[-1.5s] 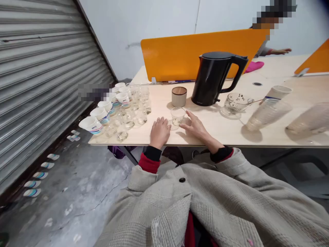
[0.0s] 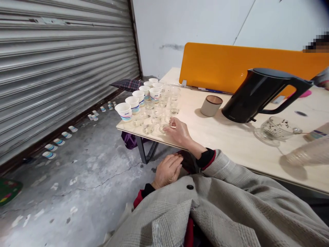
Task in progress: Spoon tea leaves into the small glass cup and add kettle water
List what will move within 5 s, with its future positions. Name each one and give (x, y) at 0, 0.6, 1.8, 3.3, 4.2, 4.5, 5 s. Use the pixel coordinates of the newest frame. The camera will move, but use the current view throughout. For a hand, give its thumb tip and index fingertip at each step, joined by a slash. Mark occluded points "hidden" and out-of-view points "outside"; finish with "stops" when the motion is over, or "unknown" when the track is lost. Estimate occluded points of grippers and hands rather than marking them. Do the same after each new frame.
clear plastic cup: hidden hidden outside outside (242, 121) (212, 120) (211, 122)
left hand: (181, 164)/(184, 158) (180, 163)/(185, 158) (210, 135)/(209, 133) (210, 137)/(209, 137) (203, 127)/(201, 123) (204, 127)/(203, 124) (205, 127)/(204, 125)
right hand: (164, 128)/(171, 125) (163, 131)/(167, 123) outside outside (248, 126)/(248, 129) (215, 122)/(215, 124) (213, 124)/(213, 126)

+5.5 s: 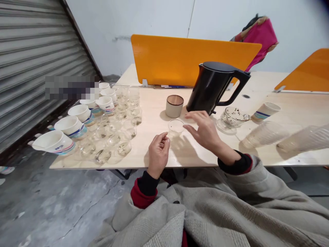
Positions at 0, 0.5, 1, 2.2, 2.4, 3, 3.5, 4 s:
beige ceramic tea jar: (174, 107) (172, 108) (178, 106) (178, 148) (179, 149) (180, 147) (178, 147) (177, 147)
round wooden lid: (175, 99) (174, 100) (180, 98) (183, 142) (184, 143) (209, 135) (210, 141) (213, 140)
left hand: (169, 138)/(169, 134) (169, 139)/(170, 134) (169, 139)/(169, 134) (187, 160)/(175, 135) (187, 161)/(175, 136) (185, 160)/(171, 137) (183, 159)/(170, 137) (182, 157)/(170, 137)
right hand: (183, 124)/(183, 119) (170, 105)/(175, 92) (175, 102)/(180, 90) (175, 154)/(181, 127) (177, 152)/(180, 128) (204, 141)/(207, 124) (204, 146)/(209, 132) (256, 121)/(263, 112)

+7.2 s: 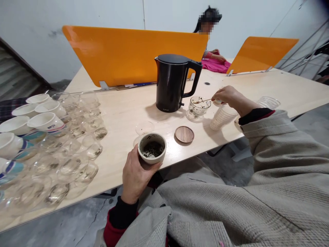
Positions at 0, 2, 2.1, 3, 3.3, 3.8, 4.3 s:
long gold spoon: (205, 101) (176, 128) (169, 135) (157, 151) (161, 146) (164, 137) (161, 141)
left hand: (158, 160)/(141, 143) (161, 162)/(142, 143) (161, 163)/(142, 143) (162, 164)/(143, 144) (163, 164)/(143, 145) (162, 163)/(143, 144) (164, 165)/(143, 144)
right hand: (212, 98)/(212, 100) (187, 119)/(190, 125) (180, 127)/(184, 133) (163, 149)/(171, 155) (166, 137)/(173, 144) (171, 129)/(176, 134) (169, 135)/(179, 144)

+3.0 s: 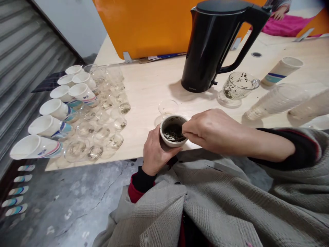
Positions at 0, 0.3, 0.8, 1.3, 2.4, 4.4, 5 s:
long gold spoon: (180, 133) (184, 129) (190, 119) (187, 123) (189, 116) hidden (257, 87)
right hand: (187, 132)/(196, 140) (194, 119)/(200, 128) (202, 110)/(206, 118) (199, 118)/(209, 129) (199, 105)/(207, 114) unknown

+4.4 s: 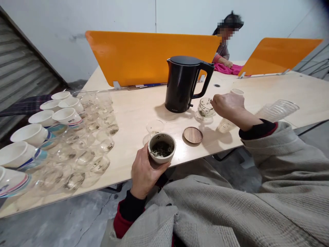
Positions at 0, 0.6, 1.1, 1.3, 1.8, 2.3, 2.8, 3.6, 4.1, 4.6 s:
round wooden lid: (193, 135) (192, 135) (193, 134) (183, 134) (171, 140) (179, 139) (179, 138) (178, 139) (177, 138) (158, 145)
left hand: (168, 160)/(151, 142) (169, 161)/(152, 142) (170, 162)/(152, 143) (170, 161)/(154, 142) (170, 161)/(154, 140) (172, 166)/(151, 148) (179, 165)/(167, 142) (159, 161)/(149, 143) (165, 162)/(156, 143) (163, 159)/(148, 138)

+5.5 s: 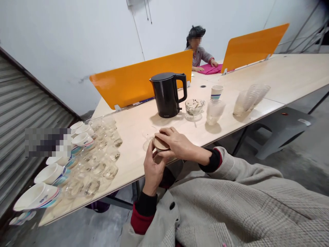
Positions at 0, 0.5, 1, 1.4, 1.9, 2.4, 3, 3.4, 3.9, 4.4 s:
beige ceramic tea jar: (161, 148) (192, 124) stops
round wooden lid: (161, 142) (193, 116) stops
left hand: (167, 153)/(154, 139) (170, 153)/(160, 140) (168, 154)/(160, 142) (154, 151)/(148, 143) (152, 151)/(147, 144) (152, 151)/(148, 143) (151, 152)/(146, 144) (148, 152)/(144, 144) stops
right hand: (159, 153)/(152, 137) (186, 124)/(186, 112) (186, 118)/(189, 105) (189, 87)/(192, 77) (187, 118)/(191, 106) (182, 121)/(182, 113) (188, 120)/(189, 109) (186, 120)/(188, 109) (177, 123)/(177, 112) (174, 127)/(173, 114)

